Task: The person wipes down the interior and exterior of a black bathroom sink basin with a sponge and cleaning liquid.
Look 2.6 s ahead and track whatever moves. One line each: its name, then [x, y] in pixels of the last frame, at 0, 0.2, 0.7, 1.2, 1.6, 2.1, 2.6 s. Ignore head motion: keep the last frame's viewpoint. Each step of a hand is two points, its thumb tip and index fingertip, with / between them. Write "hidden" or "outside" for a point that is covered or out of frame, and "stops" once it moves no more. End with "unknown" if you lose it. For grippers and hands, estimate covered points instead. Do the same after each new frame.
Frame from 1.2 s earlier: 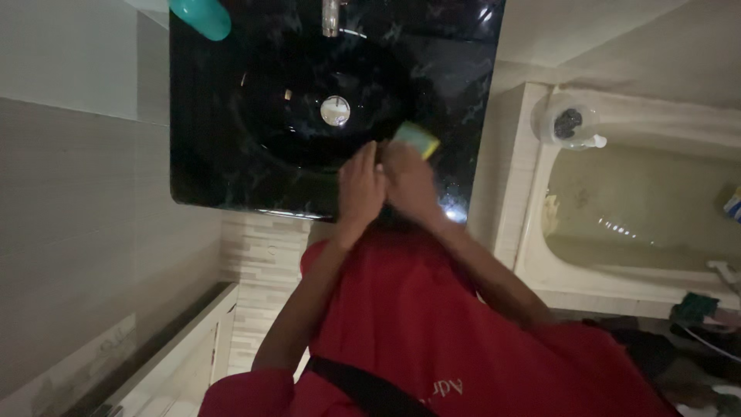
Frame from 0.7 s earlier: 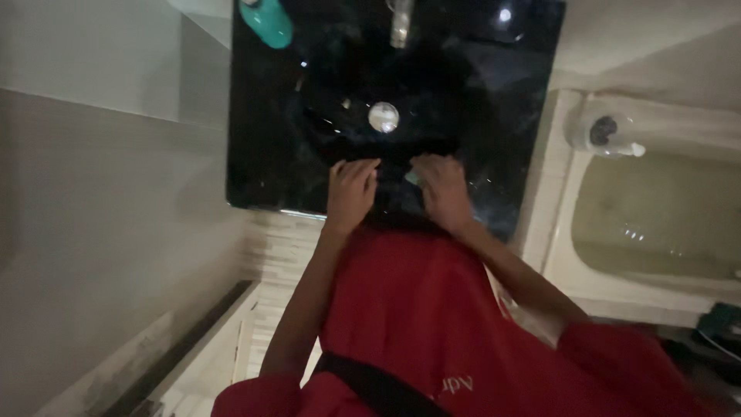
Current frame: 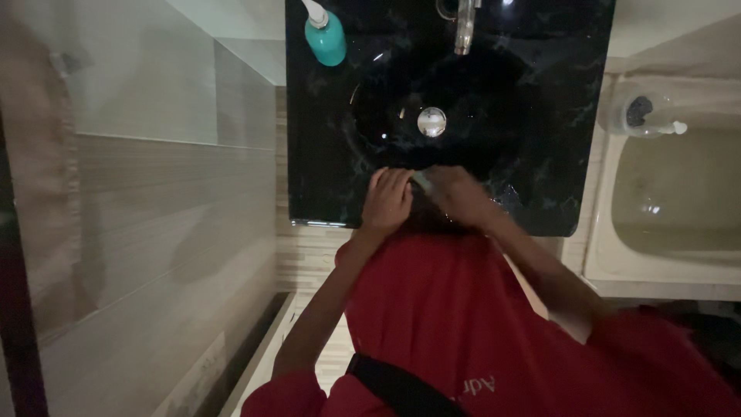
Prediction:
green and yellow sponge: [424, 182] [466, 151] [482, 151] [480, 172] [523, 144] [543, 136] [525, 131]
left hand: [408, 185]/[409, 170] [410, 185]/[410, 169] [418, 177]/[413, 163] [488, 175]/[467, 155] [529, 152]/[520, 137] [550, 137]/[534, 115] [532, 134]/[517, 119]
right hand: [429, 186]/[424, 176] [469, 156]/[470, 154] [477, 163]/[477, 142] [502, 184]/[502, 155] [554, 167]/[563, 142] [553, 166]/[562, 141] [556, 162]/[566, 136]

